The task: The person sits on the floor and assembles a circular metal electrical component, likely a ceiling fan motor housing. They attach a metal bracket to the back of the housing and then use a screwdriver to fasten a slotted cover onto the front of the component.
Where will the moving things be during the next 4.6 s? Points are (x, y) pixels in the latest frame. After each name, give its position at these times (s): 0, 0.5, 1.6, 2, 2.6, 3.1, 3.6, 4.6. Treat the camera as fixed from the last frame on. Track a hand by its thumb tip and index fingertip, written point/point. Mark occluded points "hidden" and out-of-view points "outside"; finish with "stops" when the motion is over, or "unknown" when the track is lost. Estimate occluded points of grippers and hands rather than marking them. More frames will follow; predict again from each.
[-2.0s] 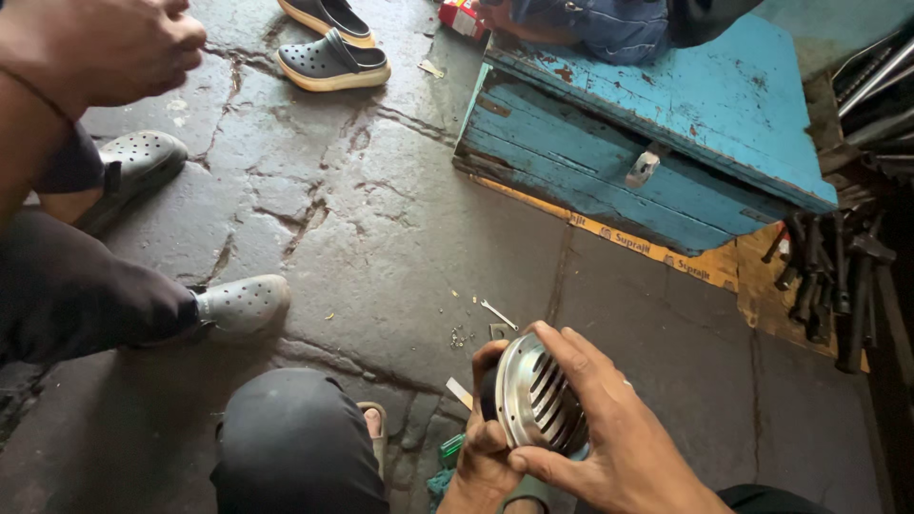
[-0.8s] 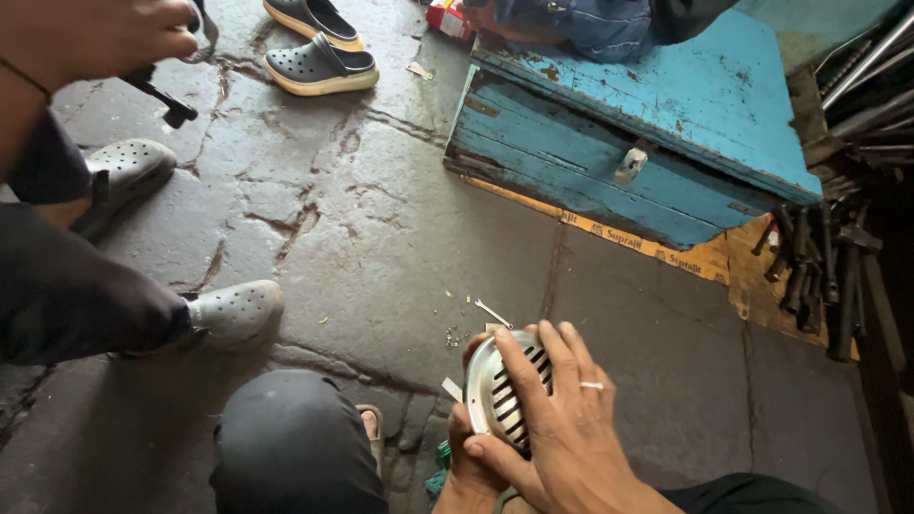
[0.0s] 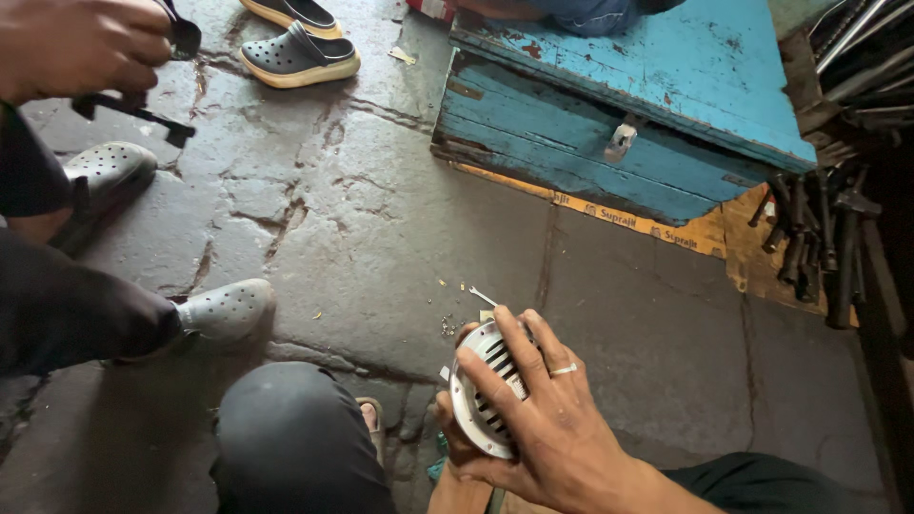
round metal horn with slotted cover and bracket: (493, 388) (489, 385) (492, 372) (526, 347) (529, 357) (531, 361) (520, 361) (519, 355)
left hand: (430, 399)/(476, 328) (427, 398)/(474, 328) (431, 391)/(465, 325) (471, 351)/(494, 305) (501, 326)/(490, 316) (484, 332)/(498, 315) (475, 333)/(491, 318) (466, 331)/(479, 323)
right hand: (459, 473)/(466, 357) (485, 431)/(458, 353) (488, 422)/(462, 385) (548, 367)/(539, 314) (585, 340)/(543, 327) (591, 344)/(553, 321) (585, 344)/(544, 322) (557, 371)/(553, 308)

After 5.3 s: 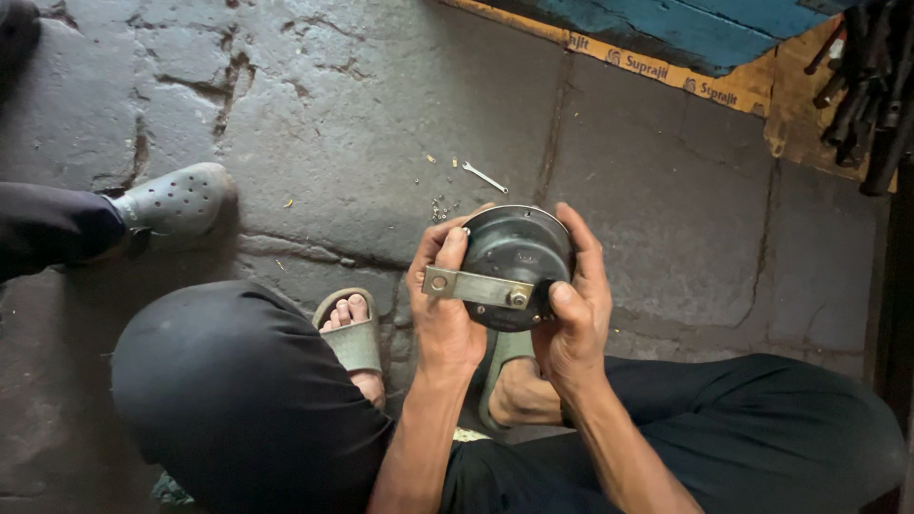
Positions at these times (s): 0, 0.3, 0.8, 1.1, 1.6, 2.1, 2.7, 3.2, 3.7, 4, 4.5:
round metal horn with slotted cover and bracket: (513, 267) (512, 269) (521, 307) (535, 448) (503, 492) (511, 470) (518, 440) (524, 442) (522, 438) stops
left hand: (456, 236)/(471, 222) (457, 237)/(473, 223) (477, 259)/(497, 254) (524, 378)/(542, 387) (494, 427)/(515, 431) (505, 406)/(510, 399) (517, 374)/(514, 346) (521, 371)/(514, 337) (524, 372)/(521, 342) (524, 370)/(523, 345) (518, 366)/(530, 360)
right hand: (559, 285)/(560, 210) (560, 285)/(559, 207) (604, 301)/(569, 266) (564, 388)/(551, 357) (540, 454)/(503, 424) (541, 388)/(544, 375) (548, 373)/(551, 356) (549, 373)/(552, 360) (550, 369)/(549, 352) (556, 365)/(545, 338) (550, 391)/(550, 355)

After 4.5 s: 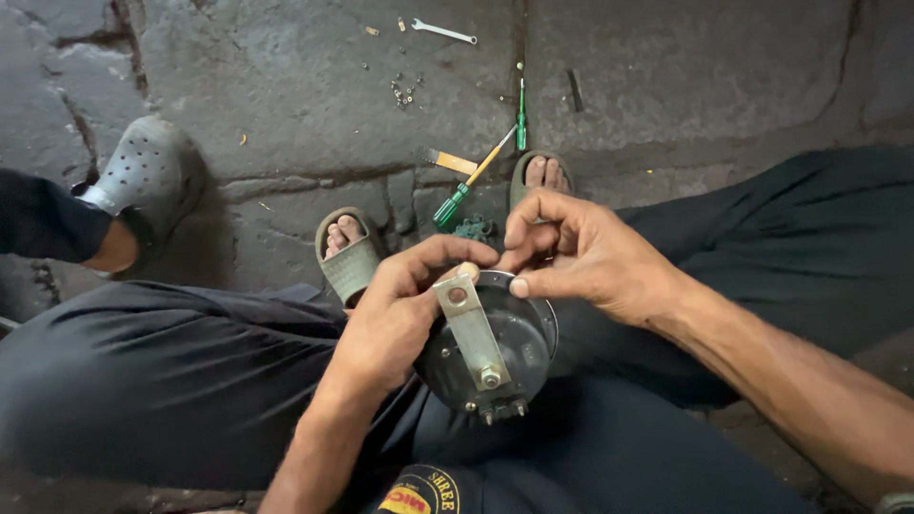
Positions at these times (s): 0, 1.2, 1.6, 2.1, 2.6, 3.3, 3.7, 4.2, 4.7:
round metal horn with slotted cover and bracket: (488, 343) (490, 379) (488, 376) (490, 307) (488, 213) (484, 82) (486, 79) (486, 88) (485, 92)
left hand: (472, 270)/(491, 258) (477, 325)/(495, 322) (474, 323)/(491, 326) (454, 260)/(482, 250) (430, 153)/(476, 140) (404, 9)/outside (404, 9)/outside (410, 16)/outside (360, 73)/(470, 10)
right hand: (519, 289)/(514, 246) (513, 330)/(516, 308) (511, 341)/(516, 307) (462, 359)/(506, 273) (461, 261)/(513, 141) (483, 154)/outside (474, 155)/outside (483, 161)/outside (470, 164)/outside

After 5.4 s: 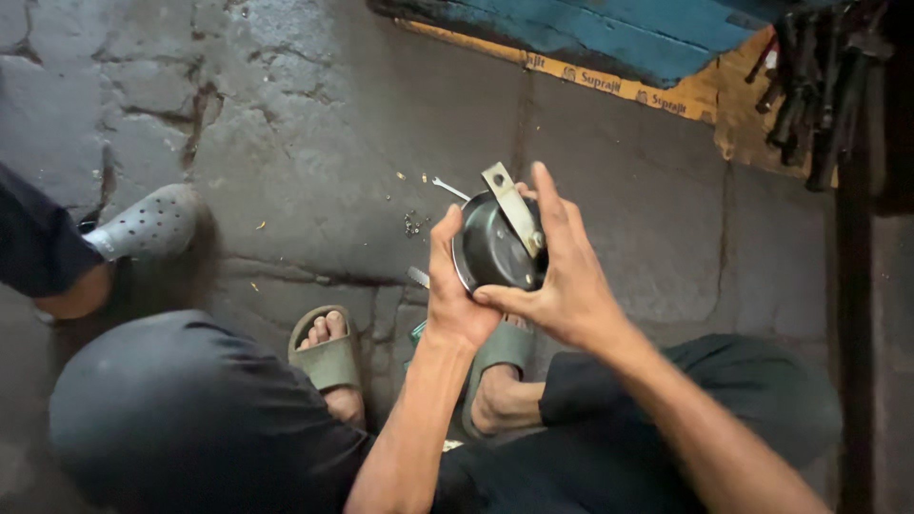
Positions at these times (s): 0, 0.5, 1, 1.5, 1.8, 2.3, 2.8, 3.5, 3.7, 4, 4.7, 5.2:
round metal horn with slotted cover and bracket: (498, 244) (437, 210) (405, 223) (427, 239) (433, 250) (436, 245) (441, 257) (443, 259) (444, 257) stops
left hand: (449, 210)/(511, 195) (370, 193)/(423, 156) (359, 214)/(394, 189) (380, 219)/(423, 207) (388, 231)/(430, 221) (396, 222)/(437, 218) (404, 230)/(435, 231) (407, 229)/(439, 233) stops
right hand: (477, 299)/(541, 164) (632, 127)/(628, 105) (471, 228)/(467, 219) (449, 215)/(444, 202) (445, 210)/(444, 198) (449, 202)/(450, 195) (457, 223)/(444, 210) (461, 222)/(452, 213) (461, 220)/(453, 208) (464, 216)/(456, 205) (463, 216)/(459, 205) (458, 213)/(458, 203)

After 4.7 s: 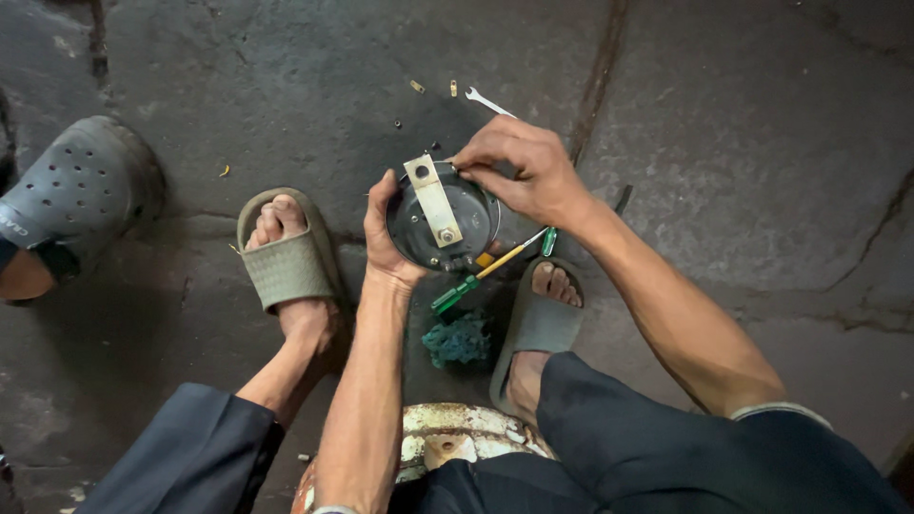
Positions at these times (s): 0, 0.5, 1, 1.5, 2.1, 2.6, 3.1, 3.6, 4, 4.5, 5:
small metal screw: (457, 170) (458, 167) (458, 164) (458, 159) hidden hidden (460, 171) (465, 174) (467, 177) (472, 178) (477, 179)
left hand: (387, 170)/(436, 165) (392, 174)/(444, 173) (392, 174)/(442, 171) (394, 173)/(443, 170) (392, 174)/(449, 168) (397, 175)/(446, 174) (395, 175)/(447, 172) (397, 175)/(448, 173) (402, 175)/(452, 176) (412, 176)/(452, 177) (414, 175)/(457, 175)
right hand: (469, 174)/(463, 159) (461, 170)/(460, 155) (467, 168)/(463, 152) (467, 159)/(463, 146) (477, 182)/(472, 165) (489, 186)/(467, 168) (479, 182)/(468, 167) (477, 177)/(466, 164) (480, 181)/(473, 164) (493, 191)/(476, 178) (490, 182)/(481, 169)

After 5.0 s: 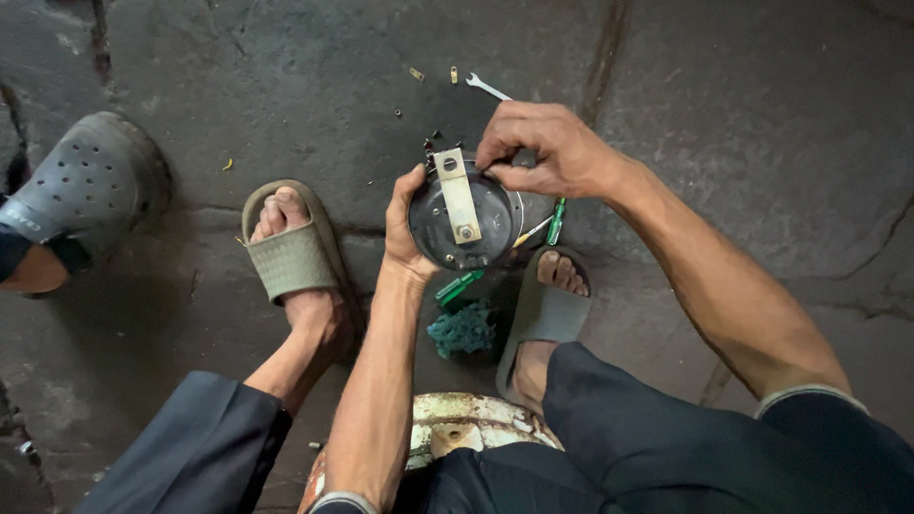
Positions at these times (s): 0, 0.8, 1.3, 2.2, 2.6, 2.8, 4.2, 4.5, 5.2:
round metal horn with slotted cover and bracket: (466, 216) (463, 215) (462, 213) (459, 209) (458, 207) (451, 178) (541, 235) (508, 224) (475, 217)
left hand: (418, 168)/(462, 167) (415, 166)/(461, 165) (412, 167)/(468, 166) (408, 165)/(459, 162) (404, 162)/(461, 156) (385, 147)/(451, 121) (541, 211)/(532, 190) (485, 182)/(487, 179) (461, 184)/(465, 181)
right hand: (494, 174)/(485, 160) (495, 176)/(482, 160) (501, 179)/(492, 162) (498, 182)/(486, 168) (499, 179)/(486, 147) (484, 268)/(527, 115) (538, 194)/(510, 178) (555, 187)/(518, 174) (708, 84)/(721, 54)

